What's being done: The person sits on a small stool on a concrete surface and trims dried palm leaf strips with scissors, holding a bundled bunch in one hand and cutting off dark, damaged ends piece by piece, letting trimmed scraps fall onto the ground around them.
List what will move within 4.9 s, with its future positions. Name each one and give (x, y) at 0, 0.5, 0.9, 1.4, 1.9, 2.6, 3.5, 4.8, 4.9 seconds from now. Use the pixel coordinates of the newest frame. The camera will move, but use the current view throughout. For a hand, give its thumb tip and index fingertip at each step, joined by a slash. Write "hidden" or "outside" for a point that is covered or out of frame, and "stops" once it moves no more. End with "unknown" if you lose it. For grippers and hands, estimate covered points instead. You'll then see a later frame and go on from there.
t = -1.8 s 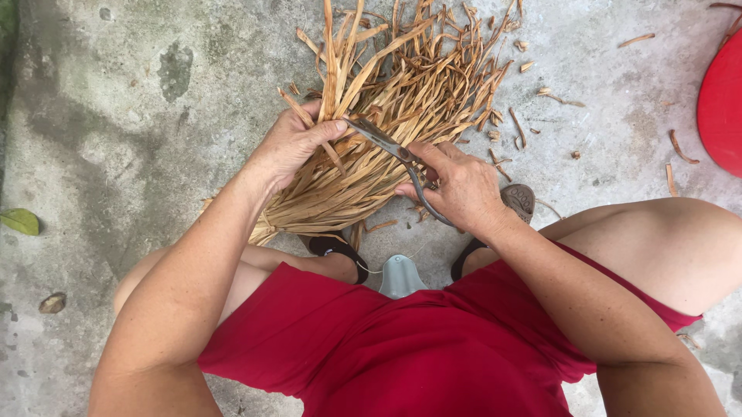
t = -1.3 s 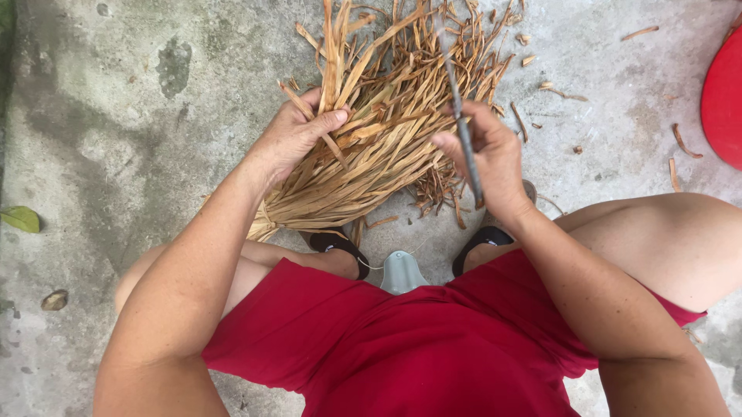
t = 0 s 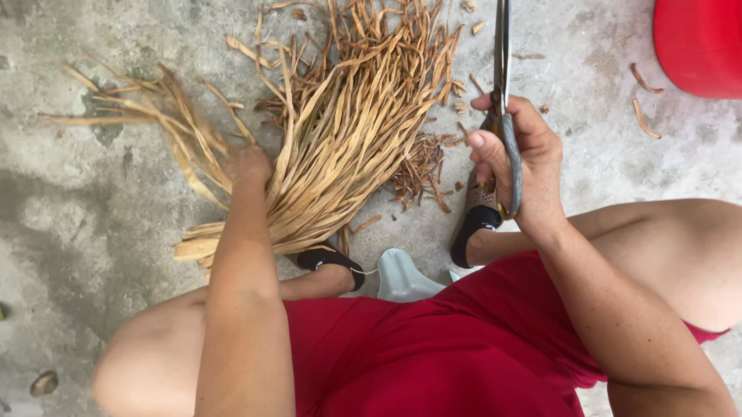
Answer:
metal scissors: (501, 110) (534, 149) (531, 142) (557, 130) (497, 155) (441, 164) (435, 163) (443, 167) (455, 164)
bundle of dried palm leaf strips: (325, 156) (344, 152) (338, 152) (359, 183) (353, 179) (360, 180) (359, 174) (364, 178) (363, 179)
left hand: (270, 151)/(270, 135) (347, 124)/(322, 116) (326, 117)/(320, 101) (373, 179)/(370, 153) (355, 137)/(343, 102) (378, 135)/(373, 109) (371, 140)/(355, 104) (384, 148)/(384, 136) (381, 143)/(382, 132)
right hand: (470, 134)/(478, 106) (498, 171)/(509, 143) (500, 164)/(507, 134) (525, 150)/(529, 124) (471, 183)/(476, 145) (436, 212)/(449, 154) (434, 206)/(443, 154) (439, 202)/(446, 157) (441, 198)/(451, 151)

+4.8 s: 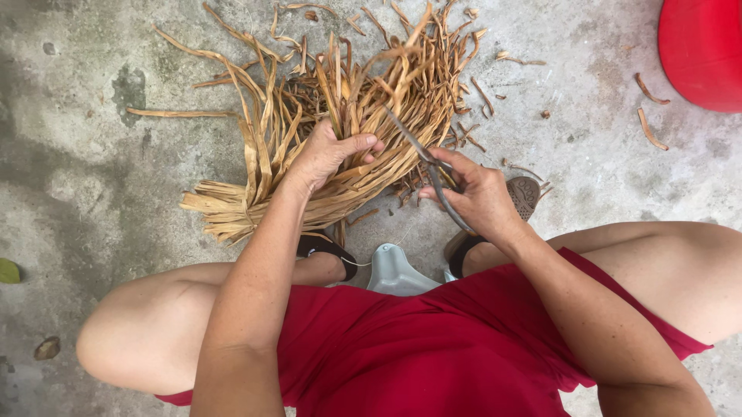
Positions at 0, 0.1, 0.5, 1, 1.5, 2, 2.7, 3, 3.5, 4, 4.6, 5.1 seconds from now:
metal scissors: (429, 160) (440, 156) (422, 149) (413, 156) (418, 156) (432, 147) (413, 159) (412, 156) (411, 162) (431, 147) (407, 149) (415, 147)
left hand: (373, 138)/(375, 128) (371, 134)/(373, 125) (383, 141)/(375, 129) (351, 126)/(366, 128) (358, 139)/(371, 126) (362, 145)/(370, 125) (362, 124)/(362, 111) (357, 124)/(354, 113) (352, 131)/(351, 118) (360, 130)/(360, 117) (354, 120)/(361, 127) (358, 122)/(363, 120)
right hand: (423, 193)/(433, 151) (425, 188)/(437, 144) (413, 191)/(427, 142) (416, 195)/(422, 146) (419, 193)/(424, 148) (425, 182)/(435, 142) (414, 200)/(420, 149) (409, 195)/(418, 148) (409, 194)/(412, 156) (423, 176)/(426, 137) (405, 192)/(417, 142) (411, 184)/(419, 140)

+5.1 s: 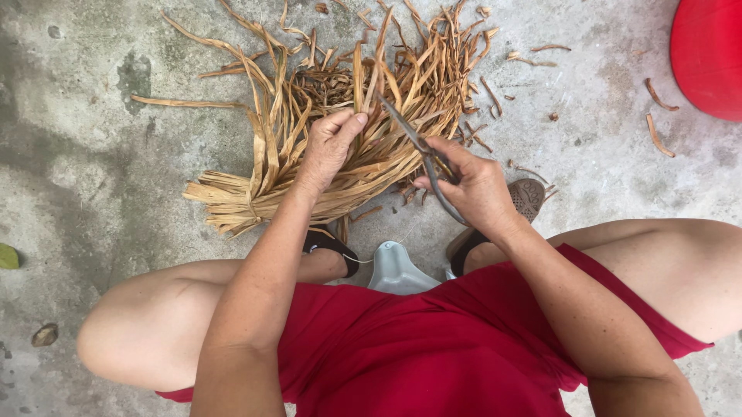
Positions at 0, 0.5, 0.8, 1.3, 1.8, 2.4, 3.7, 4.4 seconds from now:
metal scissors: (423, 148) (439, 149) (465, 116) (494, 108) (420, 147) (414, 145) (411, 148) (456, 126)
left hand: (366, 120)/(371, 118) (357, 116)/(365, 111) (364, 130)/(363, 101) (358, 119)/(359, 106) (346, 108)/(351, 93) (348, 107)/(351, 99) (368, 120)/(364, 115) (350, 99)/(358, 89)
right hand: (418, 185)/(428, 141) (426, 179)/(436, 137) (437, 151)/(452, 115) (464, 130)/(477, 109) (411, 185)/(420, 143) (409, 187)/(418, 141) (414, 185)/(422, 141) (437, 163)/(456, 116)

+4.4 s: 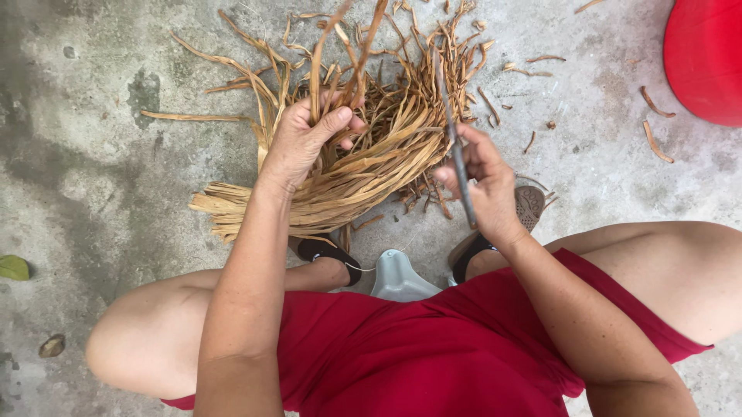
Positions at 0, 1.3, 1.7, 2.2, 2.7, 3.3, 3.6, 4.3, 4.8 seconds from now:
metal scissors: (453, 137) (416, 149) (418, 153) (468, 125) (477, 130) (460, 127) (514, 112) (509, 120) (492, 120)
bundle of dried palm leaf strips: (354, 164) (353, 171) (355, 170) (356, 167) (356, 173) (356, 188) (349, 168) (343, 164) (366, 173)
left hand: (349, 112)/(357, 102) (368, 125)/(374, 124) (372, 128)/(379, 128) (366, 122)/(378, 111) (379, 141)/(389, 129) (381, 161)/(390, 156) (290, 77)/(271, 66) (394, 178)/(387, 158) (367, 155)/(369, 146)
right hand: (435, 172)/(453, 127) (409, 195)/(421, 138) (415, 193)/(426, 145) (442, 169)/(470, 116) (453, 163)/(463, 122) (454, 153)/(449, 129) (511, 118)/(498, 107) (500, 132)/(494, 117) (480, 135)/(477, 119)

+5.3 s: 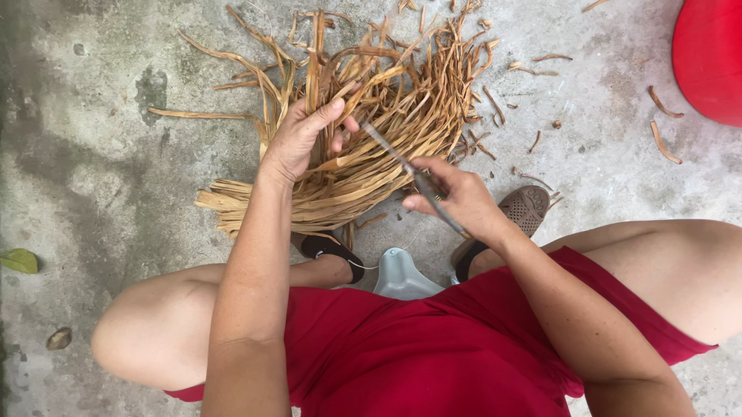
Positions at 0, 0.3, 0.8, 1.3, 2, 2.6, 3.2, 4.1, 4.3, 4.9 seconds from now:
metal scissors: (415, 175) (409, 174) (456, 137) (416, 155) (420, 145) (415, 149) (461, 130) (429, 143) (425, 142) (471, 133)
bundle of dried palm leaf strips: (354, 162) (355, 164) (353, 161) (355, 160) (354, 164) (355, 166) (356, 162) (361, 165) (364, 172) (370, 162)
left hand: (341, 103)/(355, 101) (349, 104)/(347, 92) (330, 99)/(337, 88) (344, 104)/(347, 94) (363, 115)/(356, 95) (373, 122)/(366, 97) (348, 102)/(355, 83) (374, 114)/(380, 115) (392, 134)/(394, 136) (382, 121)/(391, 104)
right hand: (407, 202)/(415, 163) (396, 206)/(410, 168) (445, 140)/(442, 145) (402, 197)/(421, 146) (413, 186)/(431, 135) (414, 187)/(426, 142) (443, 162)/(456, 124) (417, 192)/(440, 132) (411, 193)/(434, 137) (444, 167)/(461, 124)

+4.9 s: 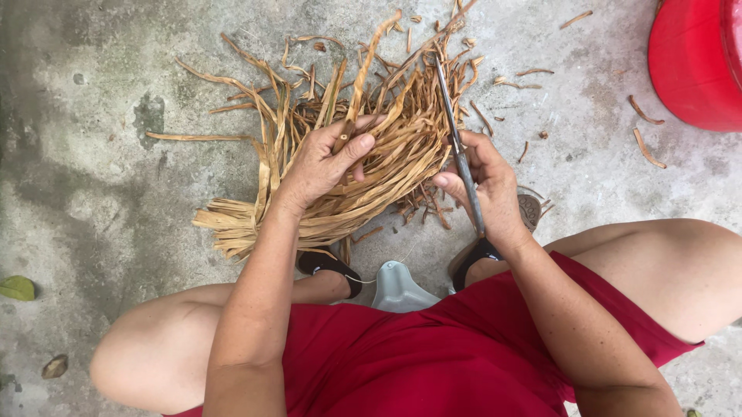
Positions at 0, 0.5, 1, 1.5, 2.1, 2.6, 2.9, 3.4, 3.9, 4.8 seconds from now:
metal scissors: (458, 148) (442, 161) (467, 143) (494, 124) (463, 166) (437, 168) (439, 170) (447, 170) (445, 172) (439, 153)
bundle of dried palm leaf strips: (362, 180) (365, 185) (367, 180) (372, 179) (348, 167) (353, 166) (356, 169) (360, 170) stops
left hand: (371, 140)/(380, 124) (381, 147)/(393, 132) (378, 155)/(391, 142) (383, 211)/(398, 164) (333, 110)/(341, 107) (339, 106)/(349, 96) (362, 116)/(372, 109) (369, 121)/(378, 113) (367, 127)/(376, 123) (366, 131)/(376, 130)
right hand: (433, 182)/(448, 140) (423, 197)/(438, 148) (452, 163)/(451, 139) (479, 140)/(474, 126) (439, 195)/(444, 161) (417, 206)/(422, 160) (420, 207)/(426, 159) (428, 209)/(432, 168) (427, 211)/(429, 174) (444, 182)/(419, 157)

